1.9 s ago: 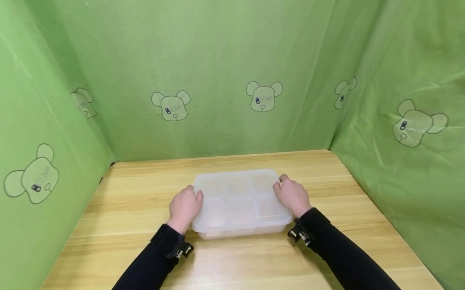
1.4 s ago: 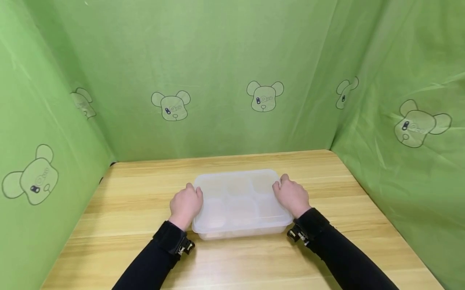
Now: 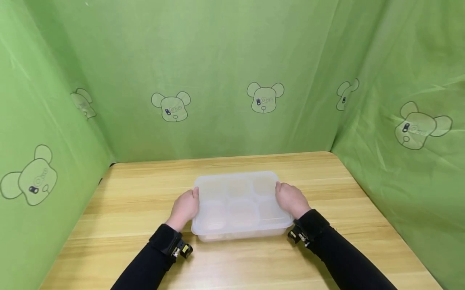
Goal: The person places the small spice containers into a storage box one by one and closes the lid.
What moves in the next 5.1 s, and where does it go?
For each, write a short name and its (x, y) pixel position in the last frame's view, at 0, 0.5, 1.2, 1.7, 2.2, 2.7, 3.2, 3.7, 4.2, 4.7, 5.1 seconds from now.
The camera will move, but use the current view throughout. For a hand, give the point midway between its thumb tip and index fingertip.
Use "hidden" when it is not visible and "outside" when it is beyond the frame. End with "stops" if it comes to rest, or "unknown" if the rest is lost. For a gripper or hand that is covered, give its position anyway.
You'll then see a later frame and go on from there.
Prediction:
left hand: (209, 191) (208, 191) (209, 191) (209, 191) (208, 191) (207, 195) (207, 201) (208, 209) (211, 216) (215, 219) (214, 220)
right hand: (290, 185) (289, 185) (290, 184) (289, 184) (289, 185) (290, 185) (290, 186) (289, 182) (286, 175) stops

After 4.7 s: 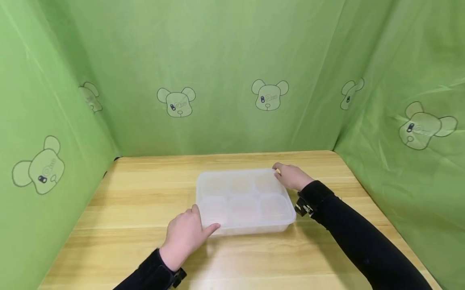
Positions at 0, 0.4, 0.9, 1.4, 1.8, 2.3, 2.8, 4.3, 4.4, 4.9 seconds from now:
translucent plastic storage box with lid: (243, 201) (243, 201) (241, 199) (240, 198) (241, 198) (241, 197) (240, 195) (237, 192) stops
left hand: (218, 214) (217, 215) (212, 208) (211, 201) (210, 195) (215, 190) (219, 183) (220, 176) stops
right hand: (284, 170) (285, 171) (289, 175) (292, 176) (293, 184) (297, 195) (296, 204) (281, 217) (281, 215) (275, 192)

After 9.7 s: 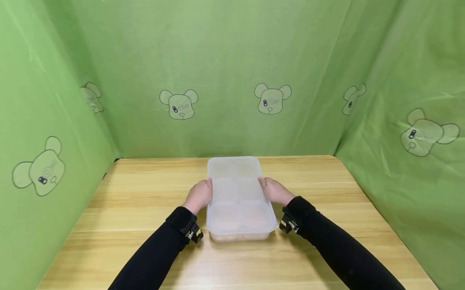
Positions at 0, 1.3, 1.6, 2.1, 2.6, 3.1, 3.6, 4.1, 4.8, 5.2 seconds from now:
left hand: (222, 181) (221, 197) (221, 207) (221, 221) (221, 223) (213, 216) (209, 206) (206, 199) (208, 185) (210, 180)
right hand: (271, 180) (272, 174) (270, 167) (266, 157) (267, 159) (273, 162) (282, 170) (291, 176) (298, 187) (300, 193)

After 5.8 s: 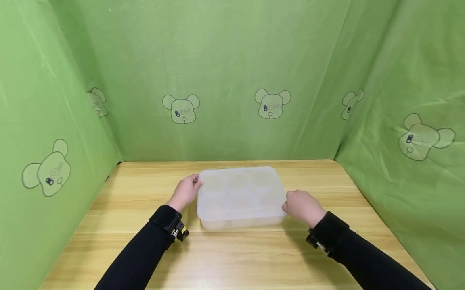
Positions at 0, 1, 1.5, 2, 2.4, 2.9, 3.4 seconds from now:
left hand: (212, 177) (212, 192) (210, 198) (210, 198) (209, 194) stops
right hand: (300, 206) (297, 204) (298, 204) (297, 200) (294, 198) stops

